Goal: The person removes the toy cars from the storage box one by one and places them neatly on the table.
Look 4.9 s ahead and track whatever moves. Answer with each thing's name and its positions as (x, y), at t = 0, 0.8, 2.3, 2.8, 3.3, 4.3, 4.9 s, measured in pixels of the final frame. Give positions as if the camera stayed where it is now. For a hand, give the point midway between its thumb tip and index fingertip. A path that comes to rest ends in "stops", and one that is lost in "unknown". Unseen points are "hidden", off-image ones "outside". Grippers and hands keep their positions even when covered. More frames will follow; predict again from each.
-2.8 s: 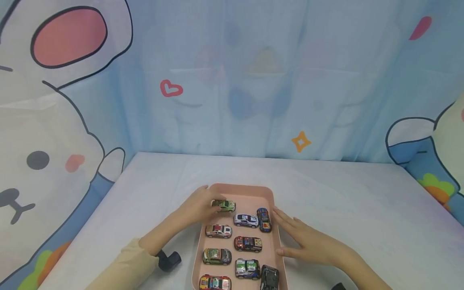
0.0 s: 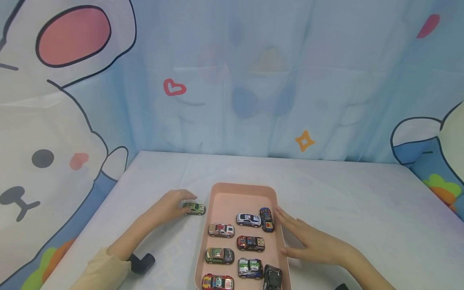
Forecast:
white and red toy car: (221, 230) (222, 231) (219, 216) (199, 213) (188, 217) (190, 223) (190, 223)
left hand: (208, 201) (237, 223) (232, 213) (213, 212) (202, 216) (205, 220) (204, 216)

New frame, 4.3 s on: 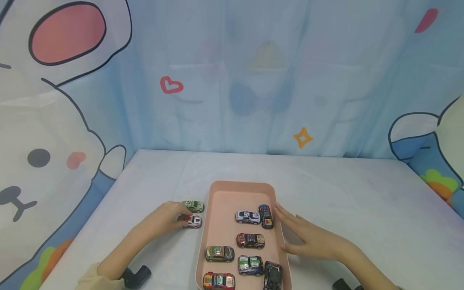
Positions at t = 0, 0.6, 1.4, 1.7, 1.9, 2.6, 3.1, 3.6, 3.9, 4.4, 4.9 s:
dark green and gray toy car: (220, 254) (220, 254) (220, 254) (221, 253) (221, 253) (220, 236) (192, 225) (184, 236) (184, 240) stops
left hand: (205, 218) (204, 214) (234, 245) (234, 251) (235, 252) (232, 233) (206, 223) (197, 232) (198, 237) stops

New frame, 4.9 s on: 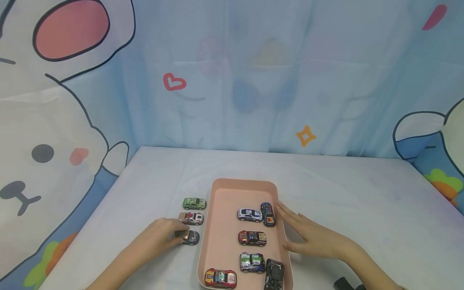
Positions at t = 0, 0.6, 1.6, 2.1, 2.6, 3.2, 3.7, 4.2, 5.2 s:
red multicolored toy car: (221, 278) (221, 278) (223, 279) (226, 278) (211, 243) (185, 239) (176, 251) (181, 260) (180, 260)
left hand: (201, 233) (202, 229) (240, 280) (245, 278) (229, 242) (201, 238) (196, 250) (201, 259) (208, 238)

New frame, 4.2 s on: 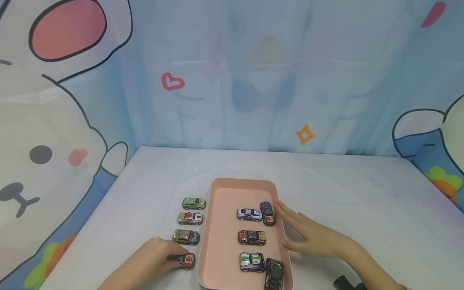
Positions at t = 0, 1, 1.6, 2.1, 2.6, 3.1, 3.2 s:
white and blue toy car: (249, 214) (249, 214) (249, 214) (249, 214) (250, 214) (245, 202) hidden
left hand: (200, 259) (207, 237) (255, 200) (261, 209) (259, 212) (255, 201) unknown

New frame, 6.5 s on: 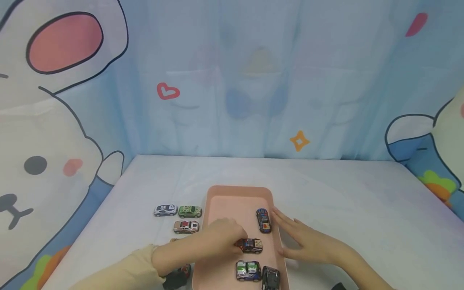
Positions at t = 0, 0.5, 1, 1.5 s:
dark red and black toy car: (249, 246) (250, 246) (234, 221) hidden
left hand: (254, 245) (257, 242) (242, 220) unknown

